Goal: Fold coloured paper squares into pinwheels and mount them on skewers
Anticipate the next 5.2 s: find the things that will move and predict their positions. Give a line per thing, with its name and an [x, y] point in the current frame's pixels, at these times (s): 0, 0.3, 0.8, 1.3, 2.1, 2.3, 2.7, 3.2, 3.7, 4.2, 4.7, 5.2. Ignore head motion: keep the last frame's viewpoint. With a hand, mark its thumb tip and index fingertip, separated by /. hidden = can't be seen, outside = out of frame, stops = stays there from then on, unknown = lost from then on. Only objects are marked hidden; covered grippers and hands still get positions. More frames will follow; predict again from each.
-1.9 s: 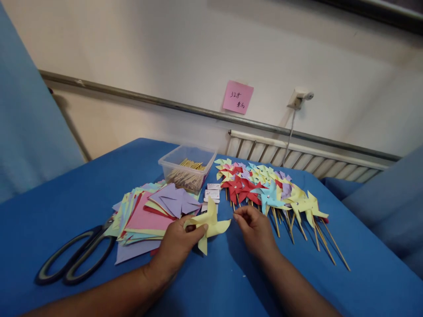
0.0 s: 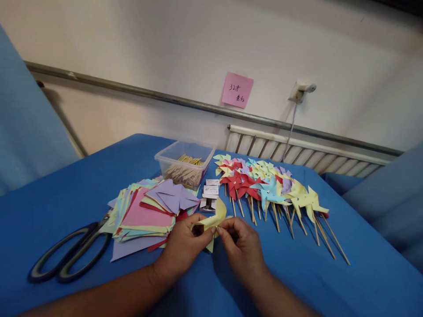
yellow paper pinwheel: [214, 221] [214, 221] [214, 221] [216, 224] [218, 225] [218, 225] [219, 224] [220, 224] [215, 228] [219, 226] [220, 218] [207, 227]
left hand: [217, 227]/[213, 230] [217, 228]/[214, 229] [217, 227]/[212, 228] [212, 231]/[213, 231] [212, 235]/[216, 233] [214, 233]/[217, 232] [213, 233]/[217, 232] [219, 233]/[215, 233] [219, 232]/[213, 229] [217, 228]/[214, 223] [214, 228]/[215, 231] [210, 228]/[214, 225]
right hand: [221, 230]/[218, 233] [222, 229]/[219, 232] [221, 230]/[219, 234] [222, 231]/[219, 235] [223, 232]/[221, 236] [224, 233]/[221, 238] [223, 230]/[222, 235] [219, 230]/[219, 226] [223, 227]/[220, 231] [221, 226]/[219, 224] [228, 227]/[225, 229] [215, 238]/[208, 234]

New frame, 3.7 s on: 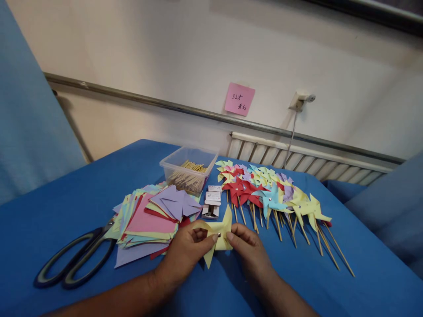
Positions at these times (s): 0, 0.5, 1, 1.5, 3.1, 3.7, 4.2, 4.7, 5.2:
yellow paper pinwheel: [219, 235] [222, 233] [223, 224] [210, 233] [228, 257] [219, 242] [223, 219] [221, 221] [222, 222]
wooden skewer: hidden hidden hidden hidden hidden [225, 168] [238, 262] [232, 261] [233, 260]
left hand: [222, 239]/[216, 236] [221, 234]/[217, 230] [218, 235]/[218, 238] [214, 234]/[218, 232] [225, 255]/[223, 258] [221, 241]/[221, 239] [226, 221]/[225, 224] [225, 222]/[224, 222] [224, 224]/[223, 225]
right hand: [227, 234]/[223, 238] [225, 233]/[222, 231] [232, 234]/[229, 236] [219, 245]/[212, 241] unknown

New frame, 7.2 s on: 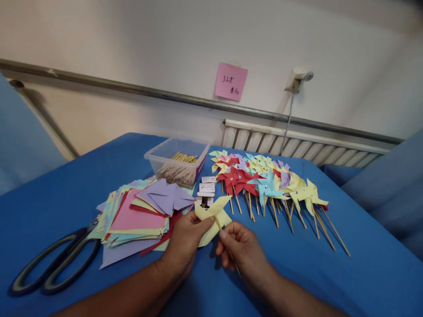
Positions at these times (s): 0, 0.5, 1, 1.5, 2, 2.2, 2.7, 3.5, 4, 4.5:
wooden skewer: [229, 250] [228, 249] [228, 250] [229, 250] [226, 243] [225, 240] [223, 233] [228, 245] [227, 258] [223, 254]
left hand: [217, 217]/[216, 218] [219, 217]/[216, 218] [220, 217]/[217, 219] [220, 217]/[212, 210] [217, 214]/[212, 211] [217, 214]/[211, 209] [203, 208]/[206, 207] [208, 210]/[206, 205] [210, 212]/[210, 212] [211, 213]/[206, 214]
right hand: [219, 229]/[222, 241] [220, 223]/[222, 240] [219, 223]/[222, 239] [219, 223]/[221, 239] [219, 224]/[222, 240] [218, 226]/[222, 241] [219, 228]/[224, 237] [223, 226]/[223, 239] [216, 233]/[218, 242] [213, 238]/[214, 239]

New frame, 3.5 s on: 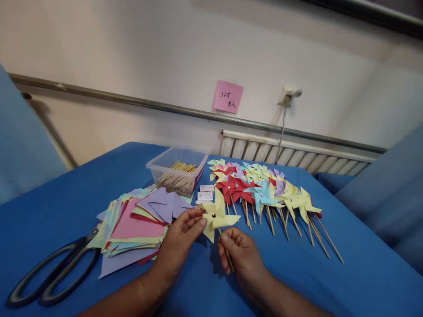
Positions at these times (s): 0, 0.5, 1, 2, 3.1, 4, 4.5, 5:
yellow paper pinwheel: [215, 216] [212, 222] [209, 217] [232, 187] [226, 192] stops
wooden skewer: [226, 250] [226, 263] [224, 259] [239, 209] [233, 213] stops
left hand: [207, 218]/[205, 213] [210, 220]/[210, 220] [211, 220]/[205, 222] [213, 222]/[212, 219] [215, 232]/[214, 228] [217, 235]/[216, 231] [217, 249]/[216, 249] [199, 222]/[201, 217]
right hand: [221, 233]/[221, 247] [215, 240]/[217, 250] [212, 245]/[213, 247] [237, 208]/[241, 219] [235, 217]/[239, 222] [235, 215]/[240, 223] [217, 231]/[220, 242] [201, 232]/[202, 238]

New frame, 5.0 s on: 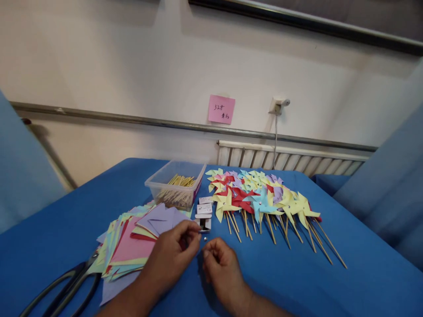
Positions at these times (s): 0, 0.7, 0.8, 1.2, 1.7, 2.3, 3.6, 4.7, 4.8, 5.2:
purple paper square with slits: [170, 218] [172, 214] [180, 215] [207, 255] [212, 259] [211, 262] [196, 234] [203, 240] stops
left hand: [201, 238]/[202, 233] [164, 211]/[164, 207] [168, 212]/[167, 210] [201, 233]/[205, 235] [208, 247]/[207, 234] [204, 239]/[207, 235] [201, 238]/[202, 236] [208, 250]/[206, 249] [207, 248]/[205, 250] [208, 252]/[208, 251]
right hand: [203, 248]/[204, 254] [201, 258]/[204, 256] [205, 254]/[211, 239] [216, 248]/[210, 239] [214, 247]/[212, 242] [211, 251]/[211, 250] [215, 248]/[215, 241] [206, 263]/[211, 258] [206, 264]/[211, 259] [209, 260]/[211, 262]

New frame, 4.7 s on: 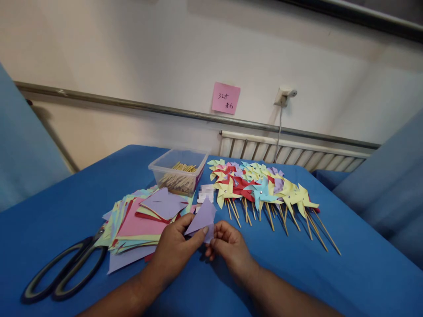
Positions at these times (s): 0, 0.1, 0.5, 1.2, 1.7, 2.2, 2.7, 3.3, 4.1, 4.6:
purple paper square with slits: [203, 221] [203, 221] [205, 221] [198, 213] [198, 215] [198, 215] [199, 215] [202, 215] [202, 226] [199, 220]
left hand: [208, 229]/[206, 229] [207, 227]/[205, 230] [208, 231]/[208, 231] [202, 219]/[200, 216] [200, 216]/[200, 217] [202, 216]/[202, 215] [197, 213]/[199, 210] [202, 218]/[204, 210] [204, 219]/[210, 214] [200, 215]/[204, 208]
right hand: [206, 241]/[210, 237] [206, 242]/[210, 238] [208, 238]/[210, 241] [207, 233]/[210, 238] [212, 226]/[208, 240] [207, 234]/[210, 240] [205, 238]/[208, 237] [212, 233]/[211, 221] [214, 227]/[215, 216] [211, 251]/[205, 227]

